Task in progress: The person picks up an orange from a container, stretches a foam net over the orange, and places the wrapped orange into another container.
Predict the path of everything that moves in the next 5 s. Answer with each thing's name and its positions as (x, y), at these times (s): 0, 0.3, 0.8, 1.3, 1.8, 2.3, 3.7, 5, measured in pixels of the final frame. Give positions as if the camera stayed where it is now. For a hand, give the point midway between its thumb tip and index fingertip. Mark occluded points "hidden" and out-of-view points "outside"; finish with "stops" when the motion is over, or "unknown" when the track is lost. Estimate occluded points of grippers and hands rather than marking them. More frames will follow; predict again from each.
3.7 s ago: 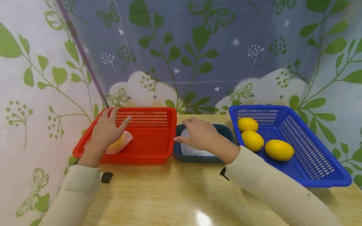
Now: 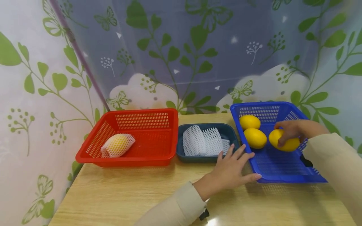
yellow orange: (283, 139) (283, 135) (258, 133) (224, 141) (203, 153) (203, 154) (199, 160) (197, 184)

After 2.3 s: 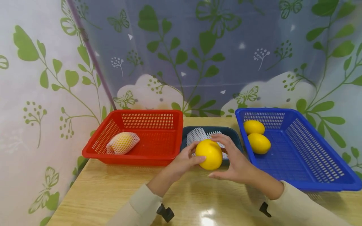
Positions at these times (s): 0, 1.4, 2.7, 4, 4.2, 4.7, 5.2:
yellow orange: (209, 155) (206, 159) (201, 185) (204, 189) (204, 189) (206, 192) (206, 192)
left hand: (204, 147) (200, 152) (200, 180) (204, 182) stops
right hand: (209, 153) (207, 157) (201, 182) (198, 129) (198, 131) (198, 140) (200, 140)

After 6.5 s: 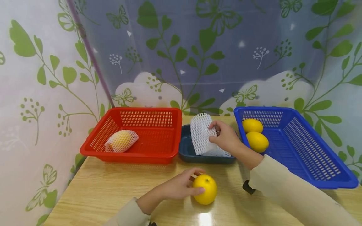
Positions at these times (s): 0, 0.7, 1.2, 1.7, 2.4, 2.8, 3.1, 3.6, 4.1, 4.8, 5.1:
white foam net sleeve: (203, 134) (206, 143) (202, 148) (203, 149) (196, 160) (200, 161) (205, 157) (207, 167) (206, 180) (205, 188) (203, 188)
left hand: (203, 177) (189, 134) (188, 134) (184, 135) (194, 147) (198, 151) (197, 148) (197, 161) (195, 176) (192, 184) (191, 185)
right hand: (209, 133) (213, 145) (209, 148) (213, 130) (204, 136) (209, 138) (208, 146) (213, 156) (215, 172) (213, 180) (212, 181)

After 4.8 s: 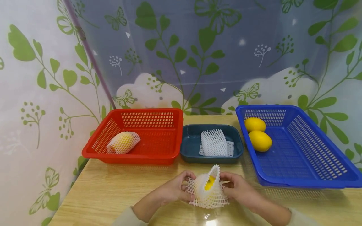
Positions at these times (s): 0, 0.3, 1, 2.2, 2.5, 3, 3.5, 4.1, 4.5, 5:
yellow orange: (208, 190) (208, 190) (207, 190) (206, 155) (206, 155) (208, 157) (208, 157) (205, 158) stops
white foam net sleeve: (208, 189) (206, 190) (207, 186) (209, 149) (209, 149) (208, 151) (208, 151) (206, 154) (205, 156) (203, 158)
left hand: (195, 185) (194, 186) (196, 180) (193, 146) stops
right hand: (216, 181) (215, 182) (213, 176) (218, 144) (215, 145) (218, 144) (216, 144) (213, 150) stops

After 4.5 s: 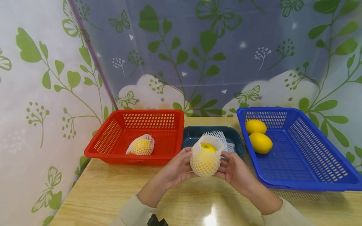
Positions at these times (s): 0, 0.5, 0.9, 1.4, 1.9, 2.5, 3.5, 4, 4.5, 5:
white foam net sleeve: (206, 157) (204, 159) (204, 159) (205, 161) (208, 163) stops
left hand: (195, 148) (194, 149) (193, 147) (194, 149) (196, 152) (195, 148) (198, 152) (199, 155) (196, 149) (197, 150)

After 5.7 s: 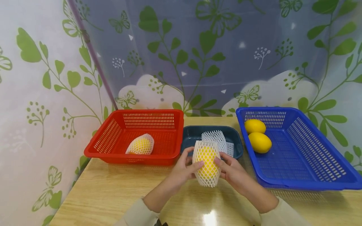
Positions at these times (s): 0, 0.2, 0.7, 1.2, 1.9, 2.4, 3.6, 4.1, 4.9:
yellow orange: (206, 163) (206, 164) (208, 168) (209, 167) (205, 167) (202, 166) (170, 142) (132, 122) (119, 130)
white foam net sleeve: (206, 164) (206, 165) (208, 168) (209, 168) (205, 168) (202, 167) (170, 144) (132, 122) (120, 129)
left hand: (200, 152) (200, 152) (204, 155) (204, 155) (201, 156) (201, 155) (167, 133) (133, 116) (123, 126)
right hand: (212, 152) (211, 152) (212, 158) (212, 158) (209, 155) (206, 154) (193, 135) (177, 135) (172, 140)

